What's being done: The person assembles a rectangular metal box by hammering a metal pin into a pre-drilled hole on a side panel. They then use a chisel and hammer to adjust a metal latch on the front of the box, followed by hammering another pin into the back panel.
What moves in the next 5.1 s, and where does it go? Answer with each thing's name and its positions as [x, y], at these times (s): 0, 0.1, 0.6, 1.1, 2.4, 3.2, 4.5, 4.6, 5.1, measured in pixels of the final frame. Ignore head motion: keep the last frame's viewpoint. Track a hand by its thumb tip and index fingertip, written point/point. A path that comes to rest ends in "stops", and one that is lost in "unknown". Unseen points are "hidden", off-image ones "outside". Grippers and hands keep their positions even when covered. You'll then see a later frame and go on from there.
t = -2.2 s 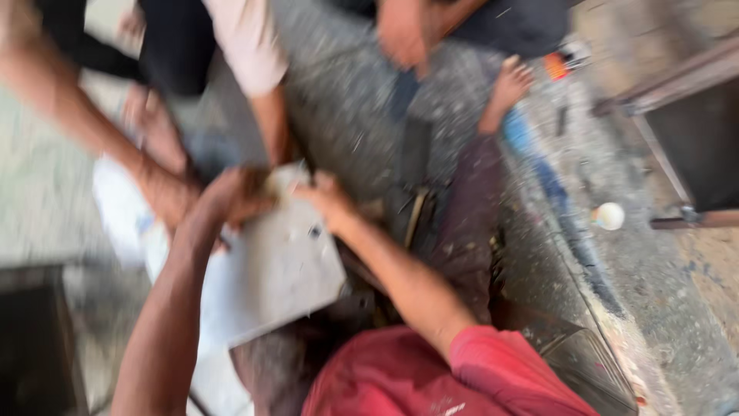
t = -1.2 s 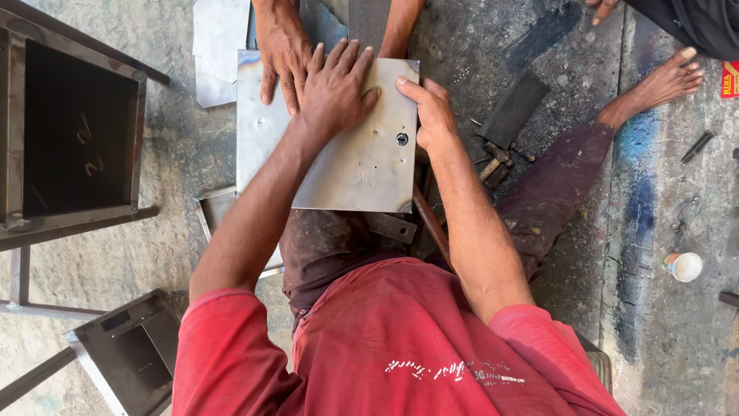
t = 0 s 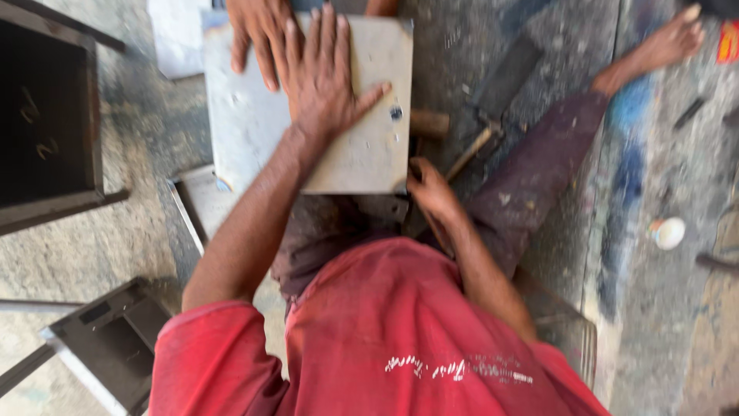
ball-peen hammer with red handle: [430, 214] [432, 211] [511, 204] [490, 161] [408, 73] [384, 98] [382, 135] [396, 117] [530, 114]
right hand: [407, 176]/[407, 163] [414, 181]/[412, 174] [462, 180]/[463, 173] [464, 169]/[472, 153] [450, 112]/[456, 67] [432, 136]/[433, 97] [443, 145]/[451, 135] [457, 142]/[466, 126] [506, 140]/[517, 135]

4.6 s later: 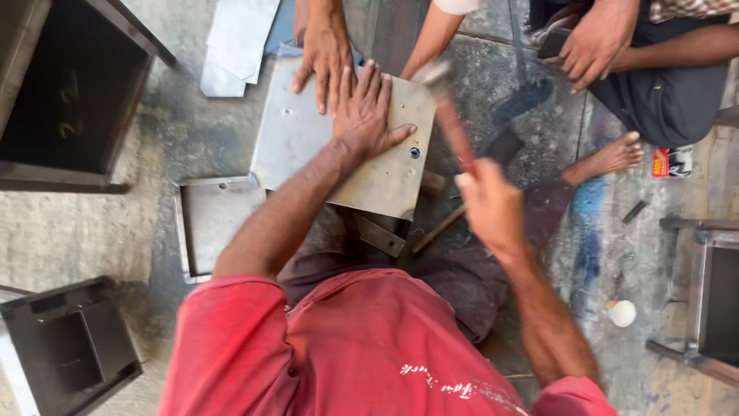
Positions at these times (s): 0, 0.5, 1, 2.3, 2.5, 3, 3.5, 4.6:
ball-peen hammer with red handle: [453, 127] [561, 125] [662, 169] [612, 150] [440, 143] [446, 136] [503, 120] [451, 138]
right hand: [472, 179]/[481, 167] [518, 177]/[525, 177] [569, 181]/[572, 173] [537, 185]/[535, 174] [454, 172]/[467, 175] [468, 182]/[480, 186] [494, 183]/[506, 182] [473, 176]/[485, 186]

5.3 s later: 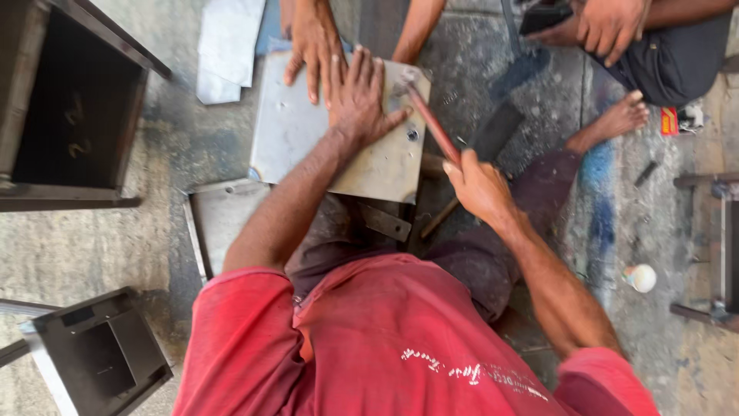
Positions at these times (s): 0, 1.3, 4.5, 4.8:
rectangular steel box panel with latch: [339, 122] [349, 127] [338, 126] [308, 173]
ball-peen hammer with red handle: [433, 122] [411, 233] [430, 243] [430, 243]
left hand: [411, 113]/[377, 62] [403, 116]/[396, 88] [393, 100]/[362, 68] [328, 192]/[309, 156]
right hand: [456, 160]/[474, 163] [418, 235]/[414, 243] [425, 179]/[425, 146] [394, 200]/[396, 172]

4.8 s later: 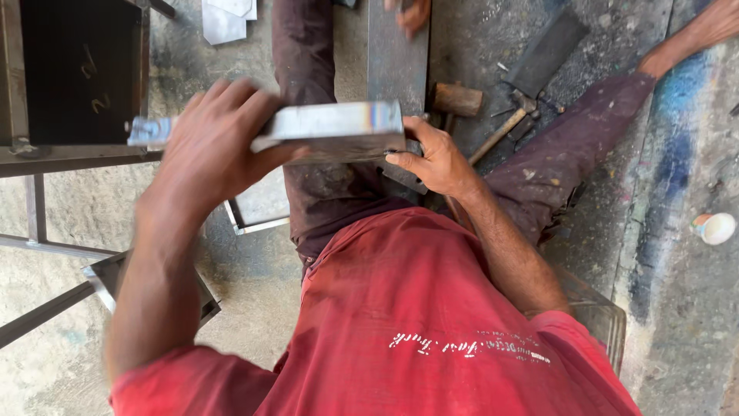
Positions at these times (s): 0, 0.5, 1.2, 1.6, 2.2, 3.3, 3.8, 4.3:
rectangular steel box panel with latch: [283, 133] [282, 208] [312, 192] [282, 139] [298, 99] [431, 7] [432, 22] [425, 23]
left hand: [301, 156]/[277, 114] [287, 247]/[279, 205] [252, 212]/[262, 208] [226, 173]/[222, 150] [231, 127]/[235, 108] unknown
right hand: [390, 156]/[391, 122] [387, 179]/[376, 165] [381, 170]/[373, 157] [398, 130]/[401, 104] [427, 127]/[423, 114] [462, 57]/[464, 47] [452, 49]/[451, 46] [443, 41]/[439, 37]

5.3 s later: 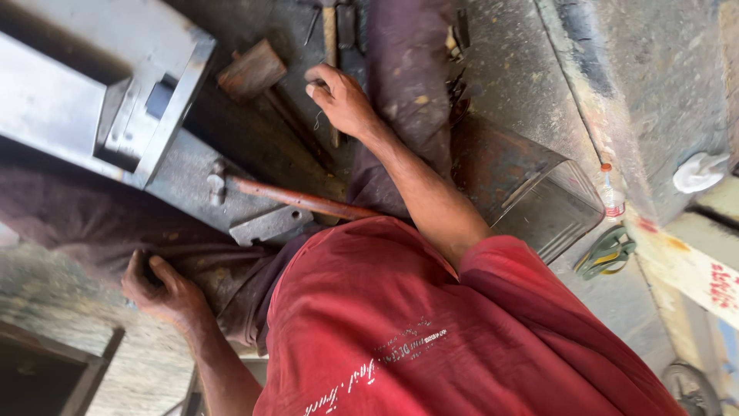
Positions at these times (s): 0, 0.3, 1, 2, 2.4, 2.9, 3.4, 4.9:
short steel chisel punch: hidden hidden hidden hidden hidden hidden [257, 230] [113, 142]
left hand: [153, 258]/[141, 254] [157, 253]/[149, 249] [156, 258]/[150, 251] [151, 260]/[143, 251] [157, 236]/[142, 228] [266, 242]/[238, 222] [262, 240]/[240, 224] [121, 150]/[113, 143]
right hand: [306, 84]/[308, 74] [334, 70]/[335, 60] [317, 79]/[335, 65] [347, 112]/[352, 104] [309, 90]/[322, 85] [271, 231]/[270, 218] [262, 205]/[266, 195] outside

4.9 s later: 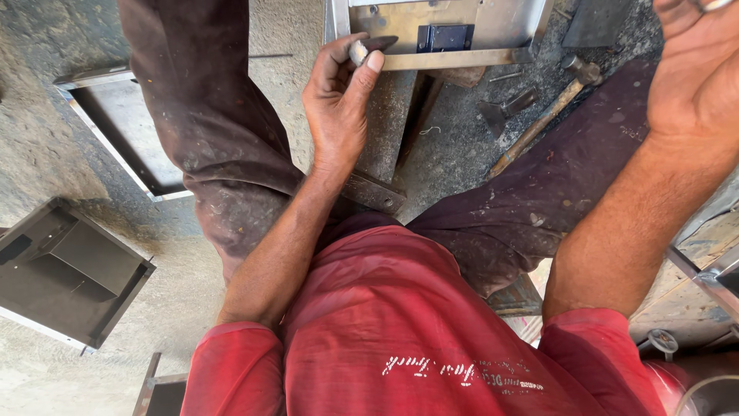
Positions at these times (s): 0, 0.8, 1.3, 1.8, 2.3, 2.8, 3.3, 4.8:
ball-peen hammer with pale wooden handle: [540, 122] [554, 119] [545, 153] [429, 190] [420, 187] stops
short steel chisel punch: [372, 46] [373, 47] [388, 34] [393, 28] [402, 30] stops
left hand: [374, 62]/[365, 42] [380, 60]/[372, 39] [392, 50]/[381, 29] [395, 47]/[386, 21] [400, 46]/[395, 20] [396, 55]/[394, 29] [398, 59]/[398, 27] [400, 49]/[397, 22]
right hand: [695, 22]/[674, 20] [528, 111]/[549, 112] [520, 159]/[526, 154] [435, 224]/[438, 198] [431, 221]/[432, 199] stops

